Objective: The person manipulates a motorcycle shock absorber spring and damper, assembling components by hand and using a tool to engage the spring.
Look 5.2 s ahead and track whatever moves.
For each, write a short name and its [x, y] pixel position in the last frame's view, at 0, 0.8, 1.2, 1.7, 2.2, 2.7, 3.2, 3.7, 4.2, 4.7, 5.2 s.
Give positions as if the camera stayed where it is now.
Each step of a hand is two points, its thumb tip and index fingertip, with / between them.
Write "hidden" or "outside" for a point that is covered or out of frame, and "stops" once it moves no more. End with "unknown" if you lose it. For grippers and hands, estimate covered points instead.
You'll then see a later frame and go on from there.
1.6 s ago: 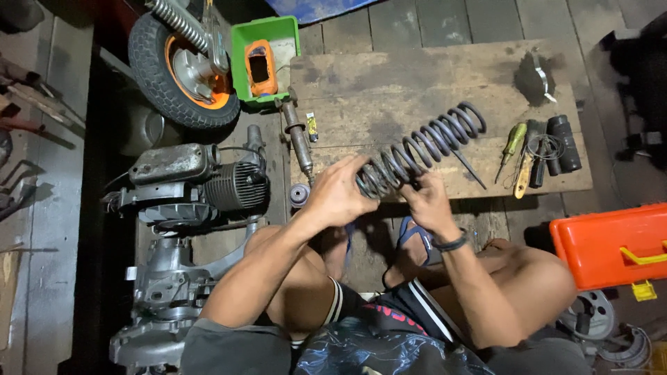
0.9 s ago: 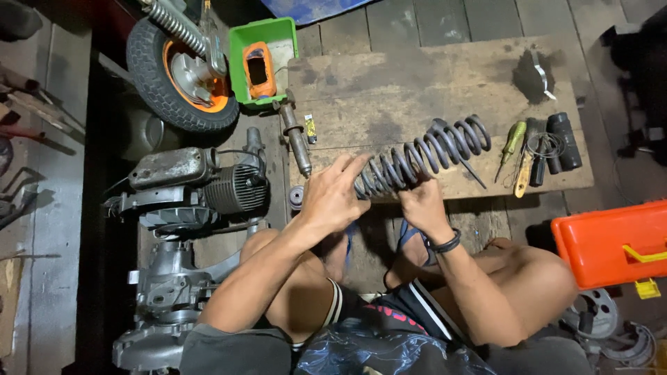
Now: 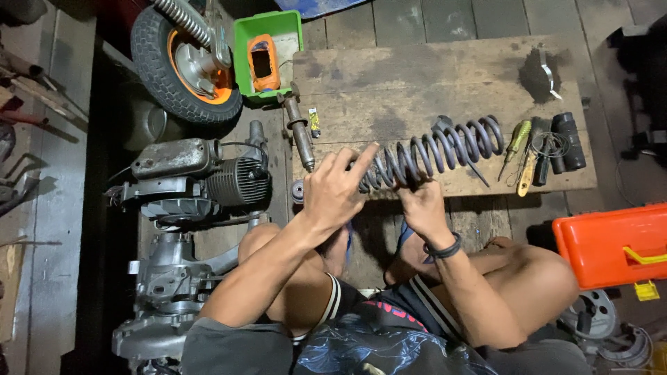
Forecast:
large grey coil spring: [419, 159] [415, 157] [410, 153] [407, 135] [404, 140] [404, 139] [407, 142] [418, 154] [406, 145] [395, 139] [399, 138]
left hand: [356, 185]/[371, 151] [345, 167]/[364, 147] [342, 160]/[360, 142] [351, 180]/[352, 135] [365, 197]/[358, 148] [380, 200]/[367, 150] [382, 208]/[376, 147] [389, 219]/[380, 143] [373, 194]/[368, 154] [355, 179]/[347, 138] [368, 188]/[351, 155]
right hand: [400, 192]/[397, 198] [382, 184]/[382, 190] [384, 188]/[385, 201] [382, 185]/[389, 195] [396, 171]/[401, 184] [406, 178]/[399, 176] [405, 177]/[403, 174] [426, 152]/[417, 147] [467, 101]/[460, 126] [453, 107]/[447, 128] [407, 178]/[405, 176]

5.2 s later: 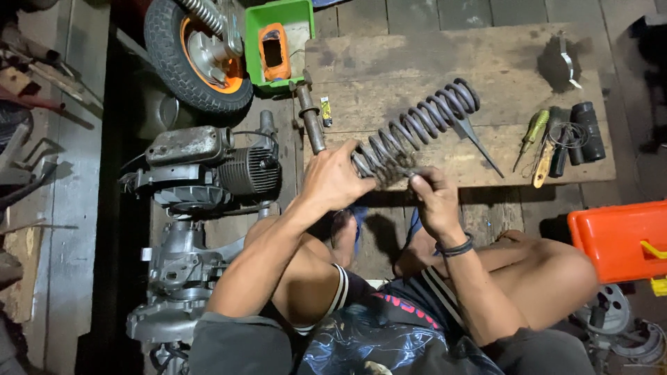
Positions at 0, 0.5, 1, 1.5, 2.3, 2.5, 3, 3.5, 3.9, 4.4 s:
large grey coil spring: [409, 135] [412, 142] [401, 135] [409, 136] [412, 122] [418, 127] [419, 142] [419, 132] [406, 127] [409, 123]
small thin dark wire brush: [409, 172] hidden hidden hidden [456, 127] [470, 115] [502, 65] [509, 94] [492, 91] [506, 84]
left hand: [376, 186]/[359, 152] [384, 196]/[372, 174] [374, 186]/[373, 182] [382, 192]/[384, 188] [388, 184]/[379, 153] [389, 195]/[387, 171] [379, 201]/[381, 205] [373, 177]/[365, 130] [369, 163]/[361, 119] [358, 150]/[356, 117]
right hand: [416, 175]/[414, 174] [394, 165]/[392, 170] [398, 166]/[397, 168] [396, 162]/[392, 158] [461, 133]/[456, 138] [477, 123]/[466, 122] [505, 71]/[477, 62] [491, 85]/[466, 90] [481, 87]/[459, 90] [505, 103]/[486, 111]

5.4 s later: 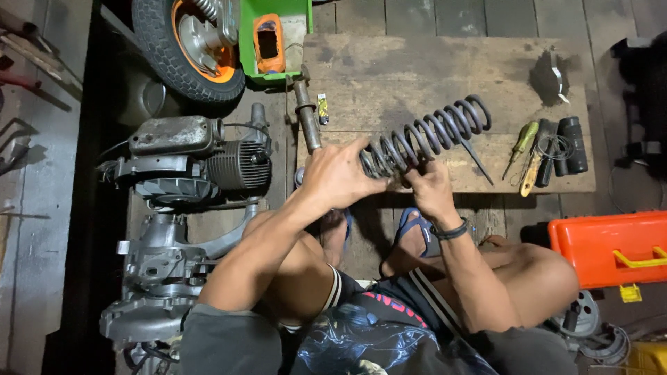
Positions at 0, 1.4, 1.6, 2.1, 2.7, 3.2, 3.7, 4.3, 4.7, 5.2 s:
large grey coil spring: [415, 144] [430, 150] [430, 131] [420, 127] [419, 130] [423, 138] [411, 123] [410, 118] [412, 120] [421, 125]
small thin dark wire brush: hidden [522, 97] [532, 107] [518, 108] [419, 162] hidden hidden hidden hidden hidden
left hand: [393, 188]/[370, 150] [390, 171]/[389, 170] [370, 145]/[367, 113] [373, 121]/[378, 106] [382, 171]/[363, 133] [390, 181]/[370, 144] [378, 174]/[362, 151] [382, 178]/[373, 167] [385, 172]/[379, 163] [385, 178]/[382, 170]
right hand: [406, 167]/[404, 171] [487, 101]/[471, 93] [476, 97]/[464, 90] [452, 110]/[448, 105] [424, 163]/[422, 159] [410, 160]/[407, 168] [408, 156]/[407, 163] [413, 154]/[408, 157] [414, 140]/[413, 145] [415, 144]/[413, 145]

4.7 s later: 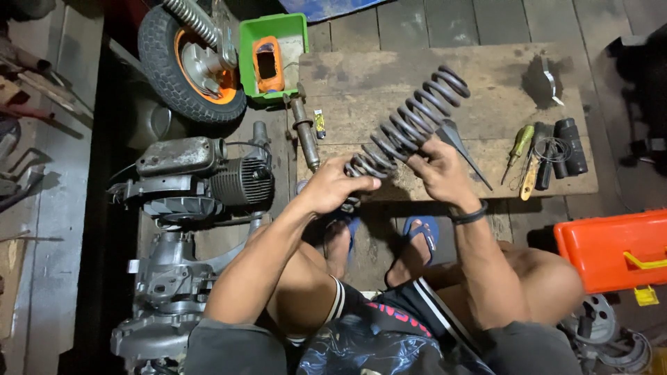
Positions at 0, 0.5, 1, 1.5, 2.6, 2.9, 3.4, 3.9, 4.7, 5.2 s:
large grey coil spring: [403, 132] [413, 136] [408, 139] [414, 140] [411, 138] [409, 143] [409, 136] [410, 136] [431, 135] [429, 113]
left hand: [380, 184]/[374, 175] [381, 190]/[378, 182] [378, 190]/[375, 184] [383, 192]/[381, 184] [380, 193]/[374, 180] [382, 195]/[373, 180] [383, 185]/[383, 178] [386, 184]/[389, 185] [381, 159]/[390, 145] [368, 121]/[380, 97]
right hand: [409, 151]/[408, 156] [410, 155]/[408, 156] [408, 157]/[402, 156] [410, 153]/[405, 151] [413, 157]/[419, 169] [411, 158]/[415, 167] [415, 147]/[406, 147] [407, 149]/[394, 139] [543, 63]/[510, 72] [550, 68]/[520, 68]

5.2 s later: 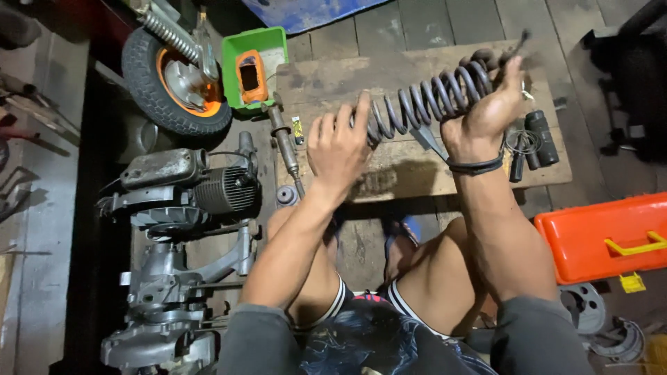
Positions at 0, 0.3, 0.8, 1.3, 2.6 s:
large grey coil spring: [410, 107] [405, 118] [411, 114] [404, 135] [375, 137]
small thin dark wire brush: [515, 50] [521, 57] [414, 147] [408, 158] [375, 155]
left hand: [354, 118]/[362, 95] [378, 147]/[370, 111] [395, 161]/[371, 135] [376, 175]/[362, 138] [360, 179]/[338, 147]
right hand: [519, 58]/[490, 60] [520, 67]/[514, 67] [422, 147]/[417, 145] [411, 154]/[413, 169] [386, 161]/[380, 165]

